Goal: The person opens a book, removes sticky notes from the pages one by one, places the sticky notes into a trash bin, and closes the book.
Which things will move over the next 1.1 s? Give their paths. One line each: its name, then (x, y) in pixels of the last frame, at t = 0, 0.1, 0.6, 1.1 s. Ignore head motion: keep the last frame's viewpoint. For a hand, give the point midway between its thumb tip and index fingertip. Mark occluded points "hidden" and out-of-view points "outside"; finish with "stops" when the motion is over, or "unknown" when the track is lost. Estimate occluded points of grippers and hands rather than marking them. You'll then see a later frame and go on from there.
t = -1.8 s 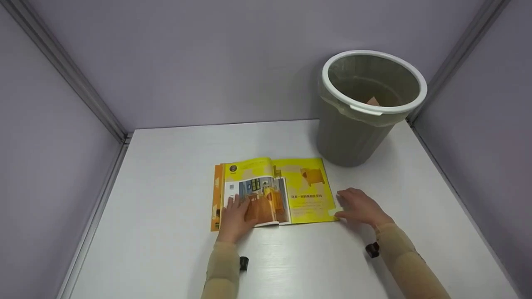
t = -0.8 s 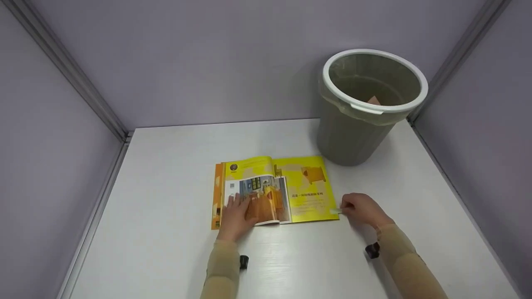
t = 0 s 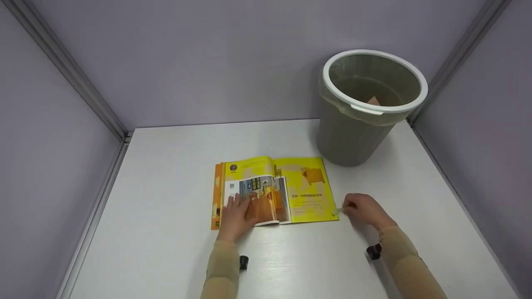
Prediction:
narrow pale green sticky note: (342, 209) (342, 209) (342, 189) (364, 139)
right hand: (345, 208) (344, 208) (344, 189) (371, 139)

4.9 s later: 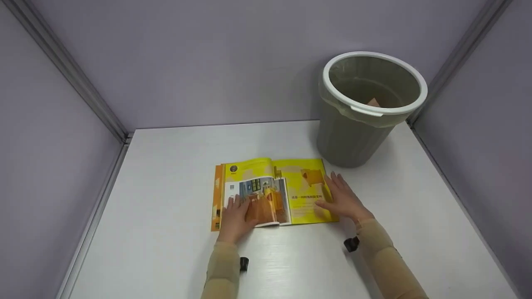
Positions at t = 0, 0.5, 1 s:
left hand: (255, 207) (255, 206) (246, 194)
right hand: (320, 187) (313, 197) (313, 198)

